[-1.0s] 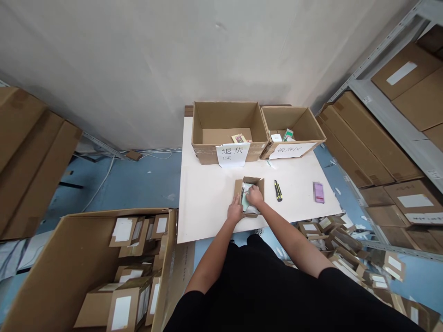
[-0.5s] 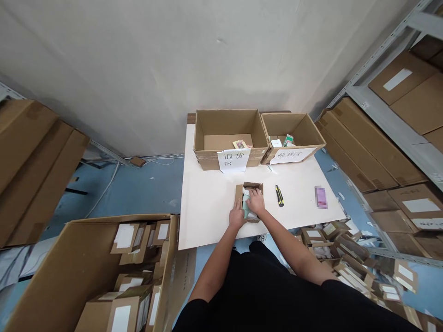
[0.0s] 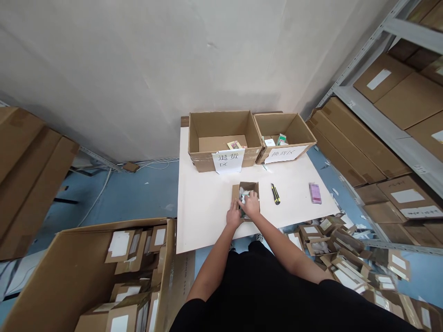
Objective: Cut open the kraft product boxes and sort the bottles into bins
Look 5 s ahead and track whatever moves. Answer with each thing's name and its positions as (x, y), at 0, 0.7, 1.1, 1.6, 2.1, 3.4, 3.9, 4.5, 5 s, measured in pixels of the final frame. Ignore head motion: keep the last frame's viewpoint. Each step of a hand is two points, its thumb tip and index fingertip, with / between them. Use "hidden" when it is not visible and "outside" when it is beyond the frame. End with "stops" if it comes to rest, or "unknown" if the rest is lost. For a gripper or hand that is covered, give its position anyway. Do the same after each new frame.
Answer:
small open kraft box: (246, 199) (246, 200) (244, 199) (234, 196) (221, 196) stops
white crumpled packing paper: (244, 196) (246, 197) (244, 203) (240, 204) (220, 197) stops
small green product carton: hidden hidden hidden (239, 187) (250, 191) (254, 196) (256, 195) stops
light blue bottle: hidden hidden hidden hidden hidden hidden (255, 194) (262, 189) (283, 170)
left hand: (243, 221)/(241, 218) (244, 221)/(242, 204) (243, 219)/(243, 214) (236, 213)/(235, 205) (220, 216)/(218, 213) (251, 191)/(247, 185) (255, 202)/(254, 187) (256, 202)/(254, 191) (266, 175)/(259, 164)
right hand: (239, 198)/(244, 198) (239, 203)/(241, 197) (239, 196)/(237, 189) (244, 184)/(241, 173) (251, 190)/(250, 182) (256, 198)/(256, 187) (262, 194)/(258, 191) (261, 187)/(265, 181) (282, 164)/(287, 142)

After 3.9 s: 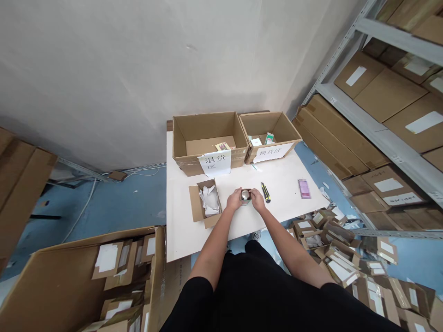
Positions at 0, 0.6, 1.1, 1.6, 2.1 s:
light blue bottle: (245, 195) (251, 189) (266, 170) (270, 171) (282, 165)
left hand: (245, 203)/(243, 188) (246, 203)/(243, 192) (251, 176)/(243, 166) (281, 167)/(249, 147) (295, 161)/(261, 139)
right hand: (252, 194)/(247, 192) (249, 188)/(253, 181) (264, 164)/(268, 142) (276, 187)/(267, 155) (282, 177)/(288, 147)

